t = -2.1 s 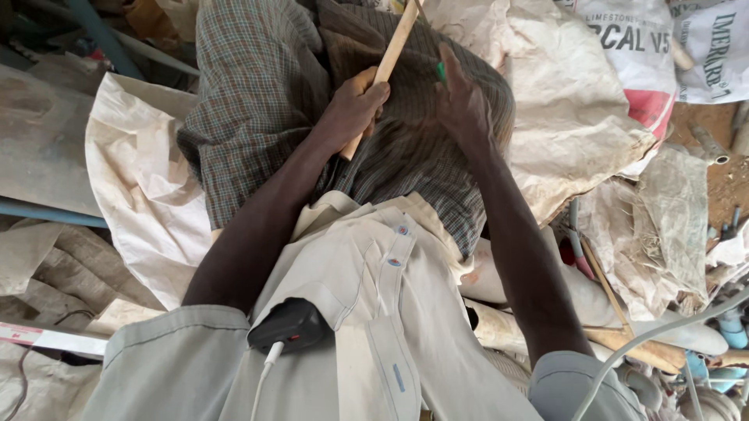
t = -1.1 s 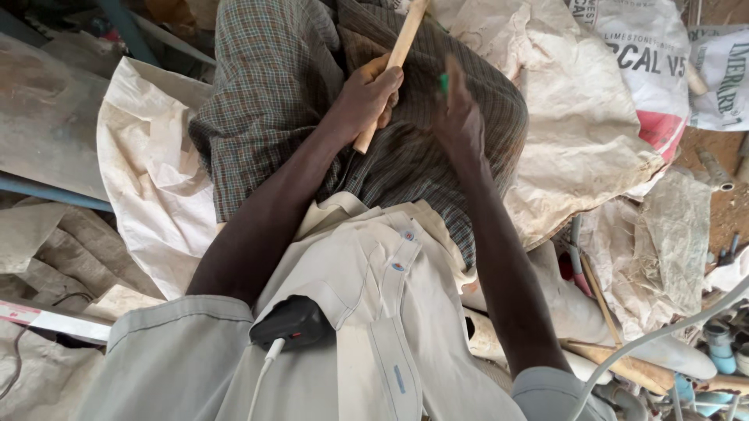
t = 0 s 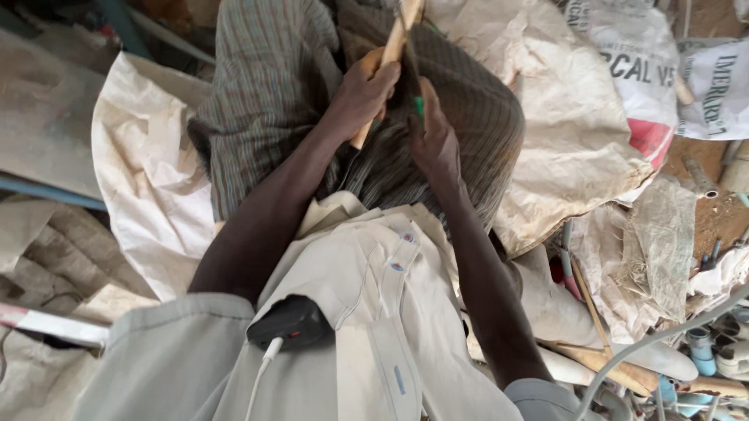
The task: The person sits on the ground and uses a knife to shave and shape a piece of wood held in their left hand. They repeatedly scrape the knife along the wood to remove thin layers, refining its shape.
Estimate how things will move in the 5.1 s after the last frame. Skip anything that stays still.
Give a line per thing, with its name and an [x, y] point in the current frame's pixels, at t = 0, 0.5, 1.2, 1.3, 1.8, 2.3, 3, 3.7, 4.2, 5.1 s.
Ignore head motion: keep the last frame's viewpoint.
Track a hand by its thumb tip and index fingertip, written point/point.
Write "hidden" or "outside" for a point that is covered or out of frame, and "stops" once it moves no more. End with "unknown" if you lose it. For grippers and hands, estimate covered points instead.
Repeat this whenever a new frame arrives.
cream-colored pipe-like stick: [391, 54] [402, 56] [397, 52] [406, 44] [392, 55] [393, 59] [369, 79] [353, 75] [363, 76] [383, 92]
green-handled knife: [417, 89] [437, 90] [447, 76] [453, 89] [435, 81] [431, 85] [395, 93] [378, 94] [389, 98] [423, 83]
left hand: [394, 66]/[399, 57] [409, 67]/[412, 55] [400, 61]/[409, 55] [396, 57]/[404, 48] [394, 63]/[403, 61] [390, 74]/[396, 77] [377, 82]/[379, 90] [364, 75]/[368, 77] [367, 79]/[371, 88] [382, 94]/[385, 98]
right hand: [419, 101]/[432, 69] [427, 105]/[447, 71] [439, 97]/[460, 62] [427, 120]/[449, 90] [423, 112]/[447, 81] [422, 105]/[442, 78] [403, 107]/[414, 78] [392, 100]/[404, 73] [386, 120]/[396, 94] [411, 104]/[416, 86]

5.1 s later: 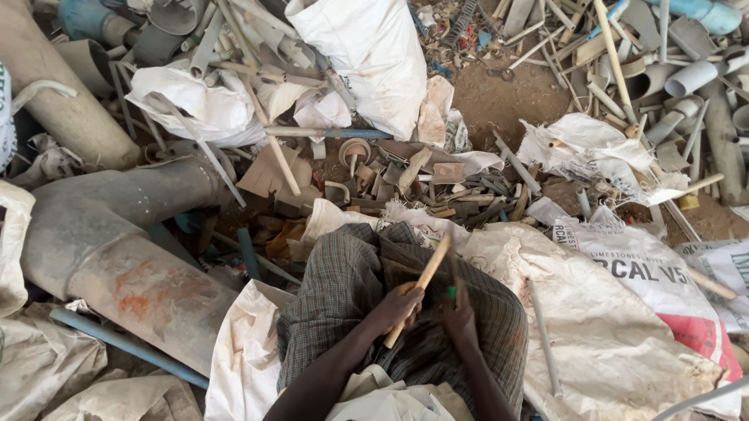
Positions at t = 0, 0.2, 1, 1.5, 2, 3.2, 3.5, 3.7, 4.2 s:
cream-colored pipe-like stick: [420, 287] [413, 278] [417, 284] [422, 290] [411, 275] [412, 251] [402, 243] [397, 249] [407, 253]
green-handled knife: [452, 281] [433, 289] [441, 287] [449, 281] [449, 284] [433, 282] [433, 284] [427, 287] [423, 289]
left hand: [419, 288]/[423, 291] [419, 281]/[421, 285] [423, 287]/[425, 289] [424, 289]/[426, 291] [416, 275]/[419, 278] [413, 260]/[418, 253] [407, 254]/[408, 245] [403, 263]/[402, 253] [409, 266]/[408, 255]
right hand: [443, 296]/[448, 283] [436, 298]/[443, 279] [442, 294]/[446, 278] [436, 298]/[445, 284] [440, 299]/[451, 280] [430, 298]/[433, 281] [429, 299]/[434, 283] [427, 300]/[430, 285] [421, 304]/[421, 285]

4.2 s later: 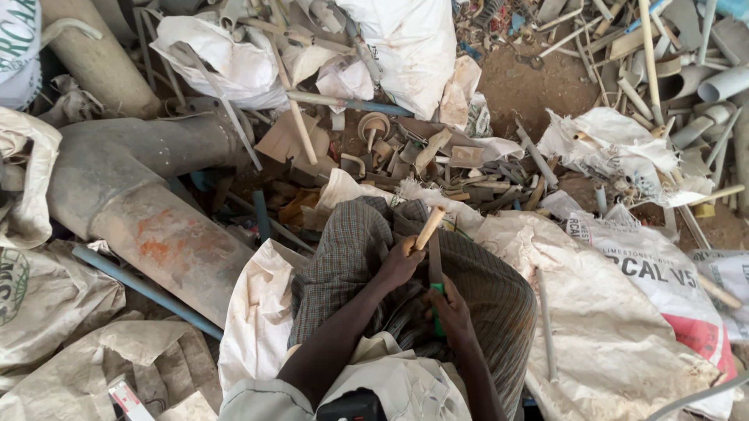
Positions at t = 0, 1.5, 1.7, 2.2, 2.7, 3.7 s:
cream-colored pipe-like stick: [421, 240] [448, 288] [447, 289] [457, 279] [443, 275] [424, 246]
green-handled knife: [435, 276] [468, 266] [469, 266] [479, 269] [460, 270] [441, 274]
left hand: [422, 253]/[422, 242] [444, 291]/[456, 280] [445, 290]/[455, 282] [454, 296]/[450, 280] [455, 280]/[455, 284] [429, 266]/[429, 265]
right hand: [433, 291]/[434, 272] [459, 280]/[458, 268] [458, 281]/[460, 268] [456, 288]/[459, 262] [441, 268]/[446, 254] [447, 264]/[453, 253]

